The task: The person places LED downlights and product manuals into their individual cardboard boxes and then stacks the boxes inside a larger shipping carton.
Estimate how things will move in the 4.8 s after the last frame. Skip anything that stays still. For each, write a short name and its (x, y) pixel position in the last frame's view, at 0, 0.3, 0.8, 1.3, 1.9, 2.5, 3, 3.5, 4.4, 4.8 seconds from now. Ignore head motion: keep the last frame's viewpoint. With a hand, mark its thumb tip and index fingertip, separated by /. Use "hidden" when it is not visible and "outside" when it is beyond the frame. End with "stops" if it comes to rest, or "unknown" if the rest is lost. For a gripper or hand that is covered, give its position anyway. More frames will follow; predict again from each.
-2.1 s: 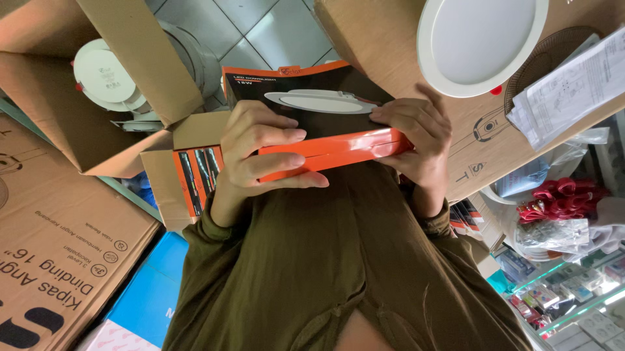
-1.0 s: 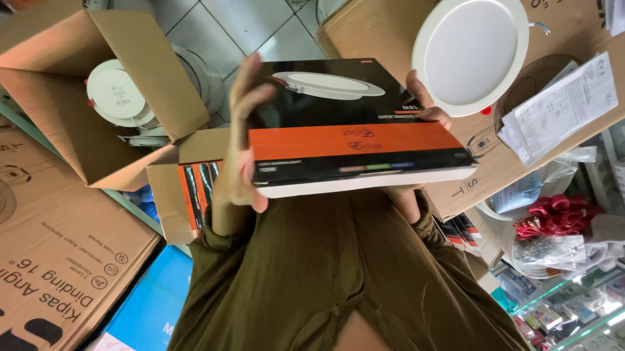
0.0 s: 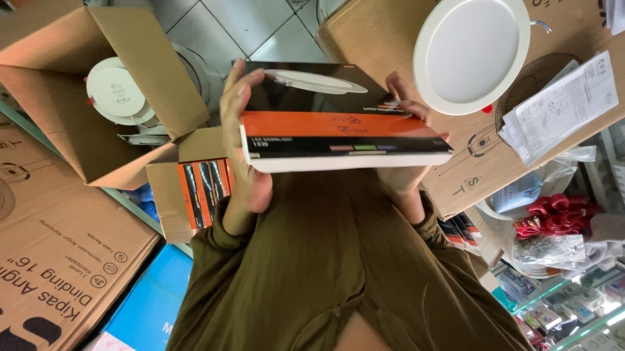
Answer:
black and orange downlight box: (337, 122) (317, 131) (328, 137) (325, 139) (334, 164) (342, 132) (326, 129) (323, 129) (306, 157) (361, 155)
round white LED downlight: (472, 53) (472, 53) (472, 53) (472, 53) (472, 53) (516, 60) (370, 138) (325, 138) (315, 171) (350, 160)
white paper manual sheet: (564, 102) (564, 102) (564, 102) (564, 102) (564, 102) (564, 102) (564, 102) (564, 102) (564, 102) (588, 114)
left hand: (264, 192)/(246, 92) (286, 157)/(234, 107) (270, 191)/(236, 121) (308, 200)/(265, 138) (268, 213)/(260, 136) (271, 137)/(280, 96) (276, 120)/(285, 86) (309, 146)/(302, 96) (270, 154)/(276, 115) (279, 149)/(293, 109)
right hand: (447, 138)/(399, 108) (410, 133)/(451, 92) (409, 161)/(411, 121) (369, 151)/(381, 108) (491, 86)/(532, 72) (522, 114)/(573, 102) (417, 166)/(429, 154) (346, 150)/(335, 131) (487, 114)/(544, 99) (514, 124)/(525, 115)

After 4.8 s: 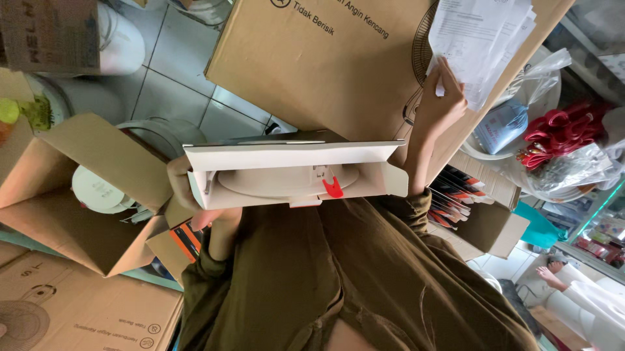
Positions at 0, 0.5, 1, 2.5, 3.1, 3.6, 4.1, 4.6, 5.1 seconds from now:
black and orange downlight box: (296, 173) (293, 158) (250, 128) (276, 118) (277, 118) (276, 117) (284, 123) (282, 123) (290, 108)
round white LED downlight: (288, 181) (283, 170) (252, 143) (258, 141) (261, 135) (262, 138) (262, 141) (260, 141) (271, 130)
white paper manual sheet: (474, 44) (504, 128) (378, 120) (294, 193) (293, 161) (297, 145) (344, 146) hidden hidden
left hand: (209, 207)/(218, 160) (204, 209)/(212, 151) (208, 189)/(212, 118) (201, 186)/(211, 123) (202, 182)/(211, 119) (197, 182)/(207, 121) (199, 184)/(208, 121) (195, 182)/(193, 118) (219, 171)/(199, 135)
right hand: (438, 70)/(443, 58) (567, 128)/(576, 116) (501, 123)/(506, 98) (393, 200)/(388, 185) (376, 126)/(372, 132) (378, 108)/(364, 111) (384, 160)/(375, 137) (359, 157)/(359, 118) (356, 130)/(392, 89)

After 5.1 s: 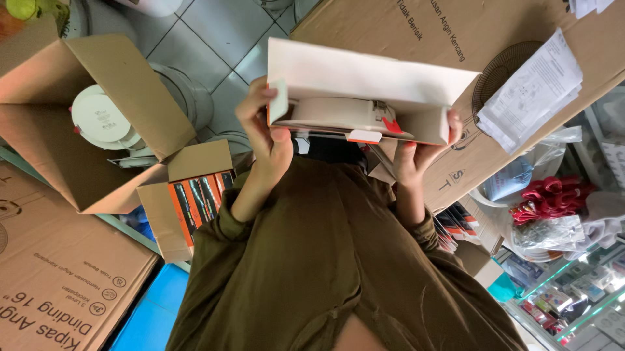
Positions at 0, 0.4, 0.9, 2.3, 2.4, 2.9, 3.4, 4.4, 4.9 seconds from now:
black and orange downlight box: (363, 99) (366, 106) (372, 121) (356, 115) (362, 119) (361, 116) (363, 111) (367, 106) (369, 103)
round white LED downlight: (342, 114) (344, 116) (349, 131) hidden hidden hidden hidden hidden hidden
left hand: (282, 136)/(269, 95) (307, 134)/(289, 120) (275, 133)/(266, 110) (296, 126)/(280, 115) (302, 128)/(284, 117) (300, 127)/(284, 115) (330, 140)/(302, 125) (340, 143)/(304, 129) (341, 139)/(307, 128)
right hand: (409, 143)/(456, 116) (405, 138)/(427, 120) (442, 137)/(472, 109) (389, 138)/(387, 141) (394, 138)/(391, 143) (377, 141)/(381, 135) (380, 135)/(391, 123) (366, 135)/(365, 135) (367, 136)/(368, 136)

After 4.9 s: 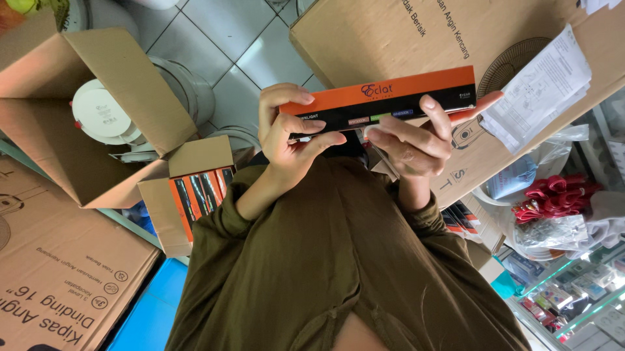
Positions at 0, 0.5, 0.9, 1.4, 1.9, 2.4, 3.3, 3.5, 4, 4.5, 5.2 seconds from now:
black and orange downlight box: (376, 102) (374, 107) (374, 109) (354, 129) (341, 137) (364, 128) (303, 143) (240, 137) outside outside outside
left hand: (346, 139)/(313, 128) (345, 150)/(312, 133) (345, 150)/(313, 135) (340, 172)/(306, 153) (339, 165)/(302, 154) (358, 145)/(322, 143) (315, 141)/(280, 129) (273, 131)/(232, 125) (201, 28)/(172, 14) outside outside
right hand: (372, 136)/(373, 136) (372, 143)/(377, 138) (369, 144)/(403, 113) (363, 157)/(397, 109) (352, 155)/(384, 105) (370, 133)/(396, 90) (348, 132)/(333, 85) (298, 119)/(275, 77) outside outside outside

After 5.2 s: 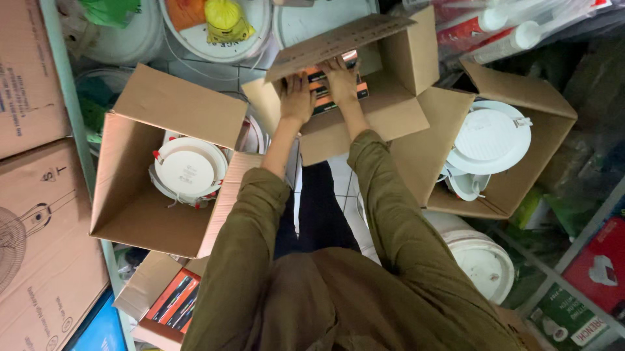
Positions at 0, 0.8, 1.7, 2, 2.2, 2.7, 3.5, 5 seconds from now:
black and orange downlight box: (322, 68) (304, 69) (304, 69) (304, 69) (304, 69) (304, 69) hidden hidden
open cardboard shipping carton: (347, 80) (343, 86) (334, 73) (364, 76) stops
round white LED downlight: (190, 168) (190, 168) (190, 168) (190, 168) (190, 168) (172, 150) (199, 194) outside
left hand: (318, 88)/(304, 64) (291, 135)/(278, 105) (285, 141)/(277, 121) (221, 168)/(213, 153) (185, 165)/(162, 166) (158, 166)/(152, 164) (65, 227)/(137, 182) outside
right hand: (320, 80)/(317, 58) (333, 132)/(357, 108) (314, 116)/(341, 92) (279, 137)/(277, 120) (215, 164)/(199, 152) (151, 160)/(173, 112) (230, 213)/(227, 223) outside

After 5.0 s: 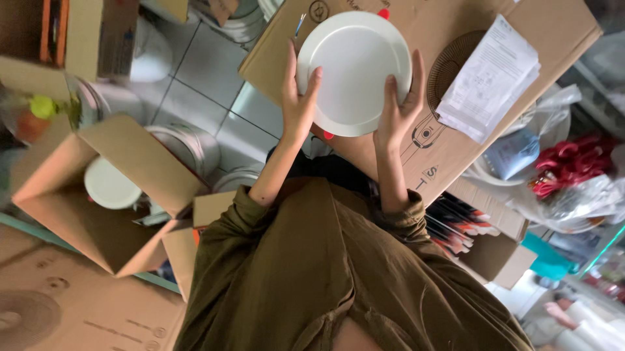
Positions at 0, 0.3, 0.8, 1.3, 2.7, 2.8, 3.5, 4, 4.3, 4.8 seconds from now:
round white LED downlight: (353, 74) (356, 79) (342, 81) stops
black and orange downlight box: hidden hidden hidden (420, 206) (490, 188) (469, 183) (363, 154) (275, 136) (245, 124) (237, 88)
left hand: (320, 70)/(290, 41) (323, 76)/(297, 41) (362, 184)/(376, 187) (390, 215)/(402, 209) (419, 204)/(416, 182) (407, 188)/(400, 158) (295, 162)/(272, 137) (201, 126)/(147, 103) (175, 133)/(127, 115) (204, 119)/(188, 114)
right hand: (391, 74)/(417, 49) (389, 80)/(408, 58) (436, 198)/(437, 194) (425, 206)/(428, 197) (542, 212)/(557, 204) (520, 196)/(533, 188) (407, 173)/(411, 157) (342, 120)/(342, 97) (315, 105)/(314, 98) (303, 85)/(312, 39)

